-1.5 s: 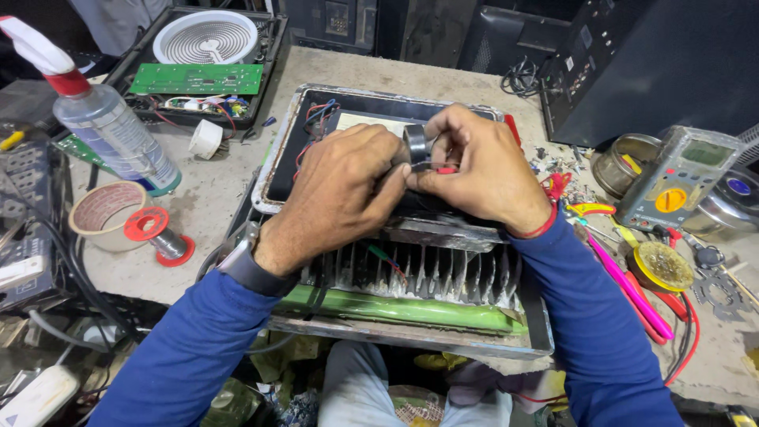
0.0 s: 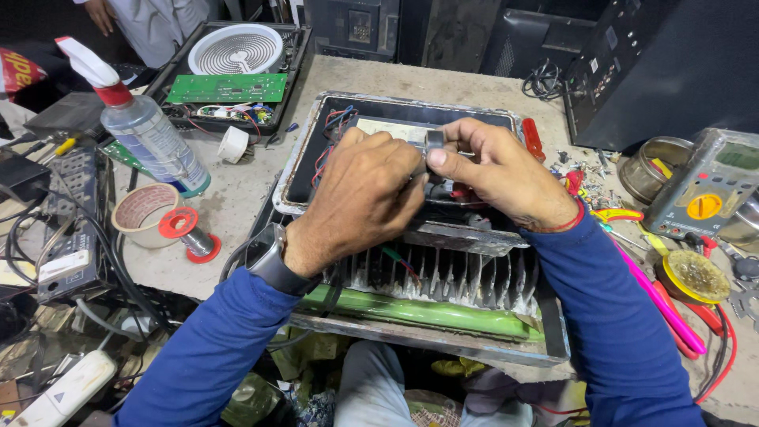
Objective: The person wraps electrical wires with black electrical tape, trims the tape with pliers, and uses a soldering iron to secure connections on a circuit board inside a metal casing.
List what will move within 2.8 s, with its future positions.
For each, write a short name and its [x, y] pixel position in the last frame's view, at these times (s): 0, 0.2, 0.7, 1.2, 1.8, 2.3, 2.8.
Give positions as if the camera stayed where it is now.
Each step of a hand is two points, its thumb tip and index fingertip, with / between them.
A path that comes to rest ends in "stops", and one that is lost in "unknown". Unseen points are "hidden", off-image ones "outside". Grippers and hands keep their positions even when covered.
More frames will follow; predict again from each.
black electrical tape roll: [434, 147] [437, 143] [436, 144] [444, 135] [418, 183] [428, 146] [428, 186]
left hand: [422, 183]/[406, 179] [424, 186]/[405, 182] [420, 179]/[426, 174] [426, 178]/[427, 169] [409, 158]/[399, 158] [408, 177]/[408, 178] [415, 166]/[407, 162]
right hand: [432, 157]/[425, 149] [437, 153]/[429, 147] [437, 145]/[438, 152] [456, 124]/[441, 131] [426, 187]/[422, 146] [424, 183]/[443, 137] [446, 177]/[441, 127]

